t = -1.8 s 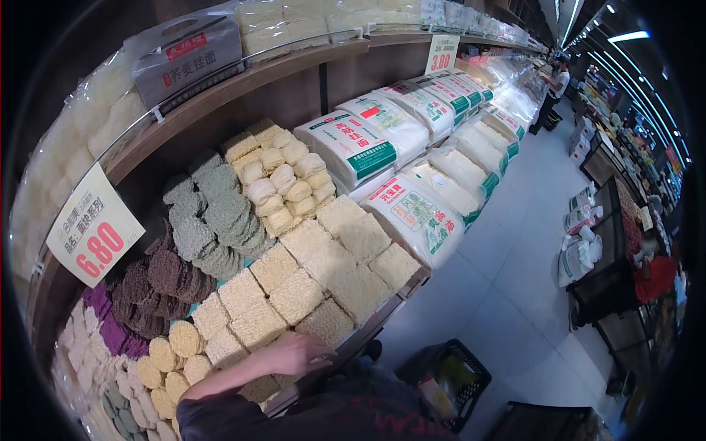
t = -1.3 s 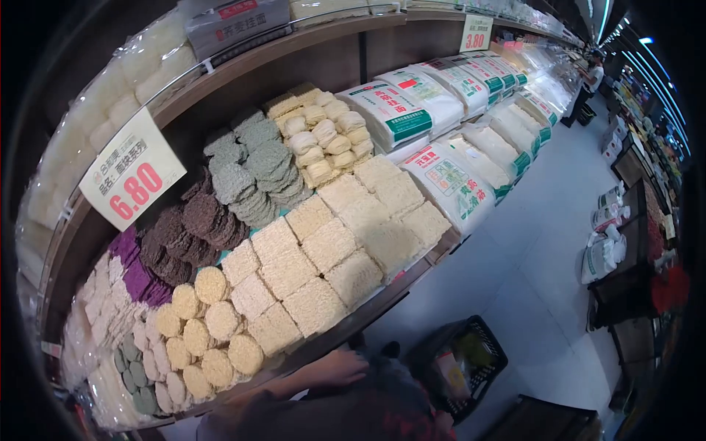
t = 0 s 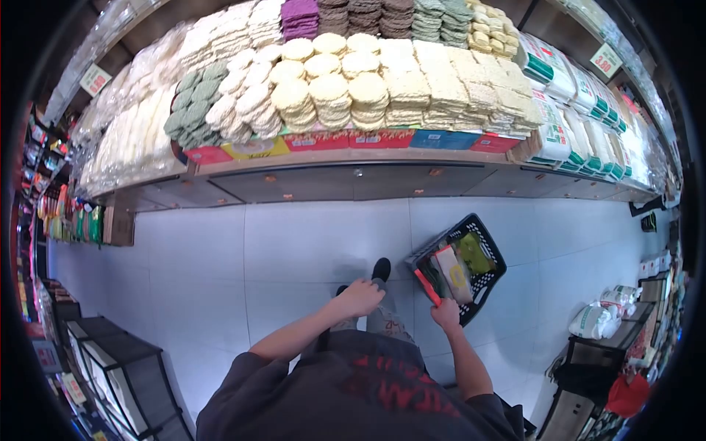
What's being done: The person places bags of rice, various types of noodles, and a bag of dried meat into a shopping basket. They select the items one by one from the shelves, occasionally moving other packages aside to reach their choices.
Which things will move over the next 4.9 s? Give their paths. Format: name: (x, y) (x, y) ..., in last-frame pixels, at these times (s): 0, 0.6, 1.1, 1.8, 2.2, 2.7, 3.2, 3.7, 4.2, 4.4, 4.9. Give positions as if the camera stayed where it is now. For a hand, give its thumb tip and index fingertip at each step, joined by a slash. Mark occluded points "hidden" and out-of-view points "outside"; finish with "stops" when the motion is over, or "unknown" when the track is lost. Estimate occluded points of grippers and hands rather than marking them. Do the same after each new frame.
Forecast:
black shopping basket with red handle: (459, 268) (452, 290) (468, 293) (465, 270) (466, 260) (452, 256) (419, 246) (377, 222) (345, 213) (335, 215) (294, 231)
left hand: (375, 304)/(376, 295) (431, 348)/(440, 332) (454, 348)/(450, 345) (483, 329)/(470, 331) (482, 320)/(478, 323) (491, 303)/(484, 305) (477, 274)/(472, 277) (437, 260)/(435, 263) (397, 255)/(395, 258) (383, 256)/(381, 260) (345, 260)/(338, 260)
right hand: (436, 308)/(440, 307) (441, 350)/(445, 347) (468, 349)/(471, 346) (491, 325)/(490, 321) (501, 310)/(497, 307) (499, 288)/(495, 285) (481, 259)/(477, 256) (442, 236)/(437, 236) (401, 233)/(396, 233) (386, 233)/(382, 233) (347, 240)/(344, 238)

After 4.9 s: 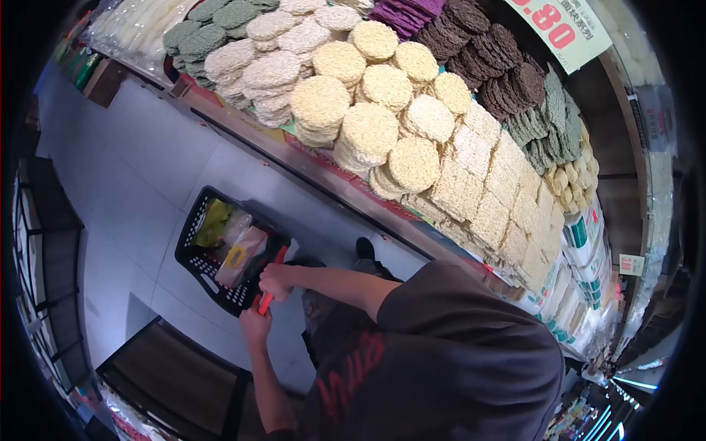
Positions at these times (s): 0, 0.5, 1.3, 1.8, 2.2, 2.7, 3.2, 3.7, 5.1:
black shopping basket with red handle: (231, 249) (183, 233) (135, 196) (131, 178) (127, 182) (132, 180) (142, 174) stops
purple noodle block: (419, 3) (419, 3) (419, 3) (419, 3) (419, 3) (419, 3) (419, 3) outside outside
left hand: (265, 309)/(259, 302) (220, 282)/(216, 282) (162, 254)/(162, 257) (142, 235)/(140, 235) stops
right hand: (277, 295)/(276, 290) (229, 268)/(228, 263) (169, 236)/(169, 233) (152, 222)/(149, 218) (155, 223)/(149, 217) (143, 178)/(140, 169) (406, 3)/outside outside outside

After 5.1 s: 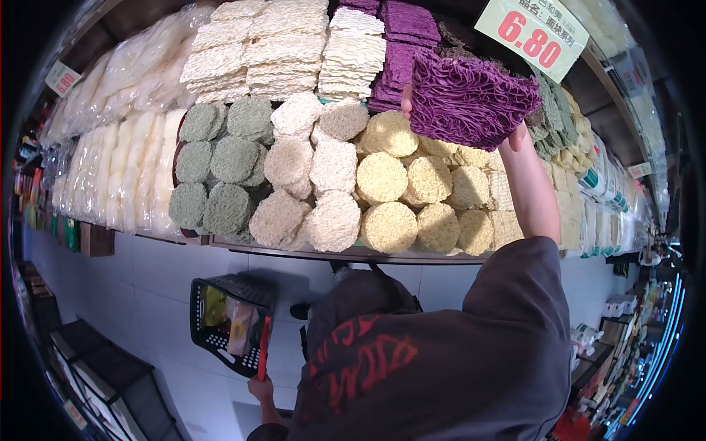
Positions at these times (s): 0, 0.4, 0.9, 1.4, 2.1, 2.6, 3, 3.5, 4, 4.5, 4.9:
black shopping basket with red handle: (231, 324) (230, 324) (229, 325) (229, 325) (229, 326) (228, 327) (227, 326) (224, 330) (219, 342) (216, 362) (210, 360)
purple noodle block: (472, 100) (440, 54) (411, 55) (409, 61) (412, 66) (400, 65) stops
right hand: (519, 142)/(427, 63) (453, 85)/(432, 30) (423, 80)/(405, 36) (422, 86)/(408, 39) (428, 84)/(423, 43) (415, 90)/(412, 56) (357, 219)/(333, 198) (344, 238)/(298, 213) (325, 259)/(287, 244) (257, 342)/(252, 342) (223, 340)/(218, 342)

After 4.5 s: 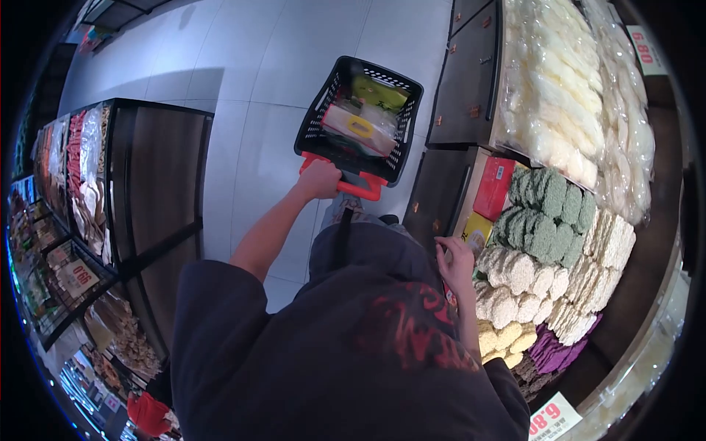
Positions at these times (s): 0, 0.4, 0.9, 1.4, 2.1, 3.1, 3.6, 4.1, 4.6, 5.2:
black shopping basket with red handle: (361, 121) (354, 104) (364, 102) (366, 109) (367, 104) (385, 100) (390, 74) (416, 34) (424, 3) outside
clear bag of white vermicelli bundles: (378, 117) (378, 117) (378, 117) (373, 117) (367, 116) (456, 173) (560, 150) (618, 126) (655, 96) hidden
left hand: (333, 190)/(328, 183) (334, 193)/(329, 186) (334, 184)/(329, 182) (335, 180)/(329, 180) (334, 185)/(330, 182) (344, 168)/(340, 162) (360, 129)/(354, 123) (378, 68)/(377, 64) (388, 29)/(382, 26) (391, 7)/(386, 5)
right hand: (442, 247)/(441, 240) (403, 154)/(397, 142) (383, 117)/(391, 118) (378, 117)/(395, 125) (375, 112)/(381, 121) (475, 195)/(463, 183) (567, 173)/(569, 168) (619, 141)/(620, 146) (648, 111)/(651, 121) unknown

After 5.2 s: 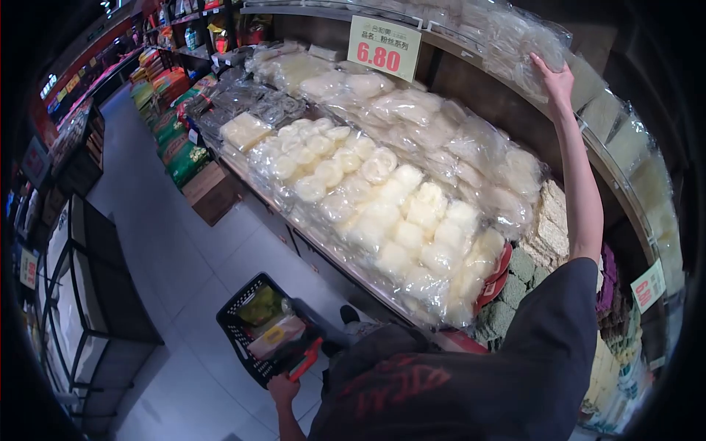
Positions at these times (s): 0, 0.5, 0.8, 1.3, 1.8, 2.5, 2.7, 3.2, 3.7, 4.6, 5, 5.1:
black shopping basket with red handle: (268, 330) (269, 320) (271, 316) (270, 319) (269, 315) (268, 317) (258, 323) (254, 343) (245, 345) (270, 329) (265, 325) (261, 324)
clear bag of white vermicelli bundles: (529, 50) outside (451, 7) (426, 8) (440, 12) (312, 50) stops
clear bag of long glass noodles: (266, 325) (266, 325) (266, 325) (266, 325) (266, 325) (266, 325) (266, 325) (266, 325) (266, 325) (263, 325) (262, 321) (255, 315)
right hand: (531, 54)/(540, 52) (499, 10)/(514, 5) (483, 16)/(496, 14) (486, 21)/outside (490, 18)/(496, 6) (483, 25)/(476, 4) (413, 44)/(405, 29) (304, 251)/(293, 251) (283, 304)/(278, 306) (277, 325)/(275, 317) (273, 325)/(276, 317) (265, 317)/(271, 316)

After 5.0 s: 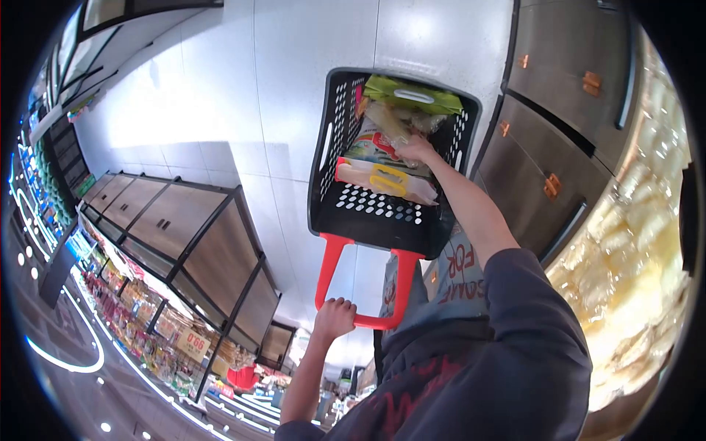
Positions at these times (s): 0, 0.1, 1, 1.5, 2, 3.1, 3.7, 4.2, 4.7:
black shopping basket with red handle: (392, 161) (391, 164) (392, 233) (388, 268) (397, 250) (415, 153) (406, 176) (353, 219) (364, 171)
clear bag of long glass noodles: (392, 127) (395, 134) (458, 399) outside hidden hidden hidden hidden hidden
right hand: (400, 155)/(411, 138) (407, 162)/(411, 150) (456, 401)/(445, 368) outside unknown

